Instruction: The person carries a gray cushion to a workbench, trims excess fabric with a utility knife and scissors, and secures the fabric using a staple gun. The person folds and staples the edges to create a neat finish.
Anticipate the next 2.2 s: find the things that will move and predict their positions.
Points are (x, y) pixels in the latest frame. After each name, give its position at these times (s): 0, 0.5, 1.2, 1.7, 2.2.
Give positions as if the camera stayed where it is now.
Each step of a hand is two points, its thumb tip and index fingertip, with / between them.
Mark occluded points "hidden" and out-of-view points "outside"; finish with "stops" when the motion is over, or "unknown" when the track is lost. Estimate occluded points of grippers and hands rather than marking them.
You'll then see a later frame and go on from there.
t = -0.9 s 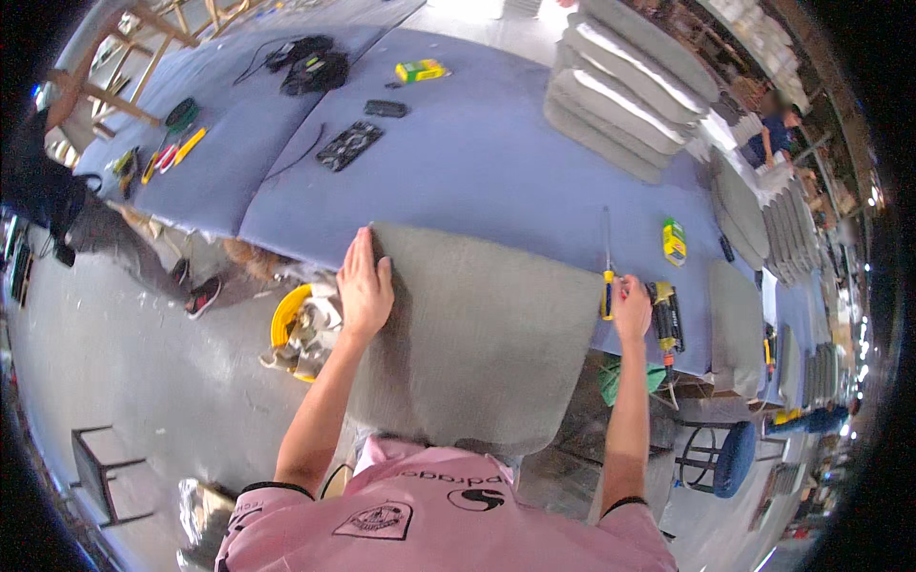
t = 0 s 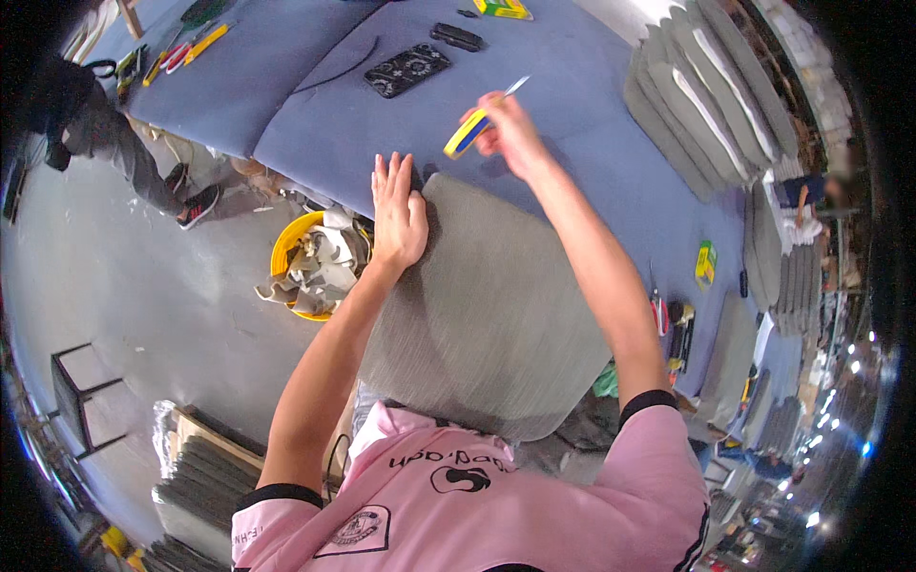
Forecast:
yellow and blue screwdriver: (484, 117) (539, 93) (723, 267) (677, 246) (712, 244)
left hand: (412, 194)/(405, 156) (414, 195)/(410, 158) (438, 195)/(445, 170) (423, 189)/(425, 162) (419, 190)/(423, 163)
right hand: (490, 91)/(486, 97) (513, 83)/(508, 88) (717, 254)/(711, 250) (680, 242)/(671, 242) (698, 235)/(687, 232)

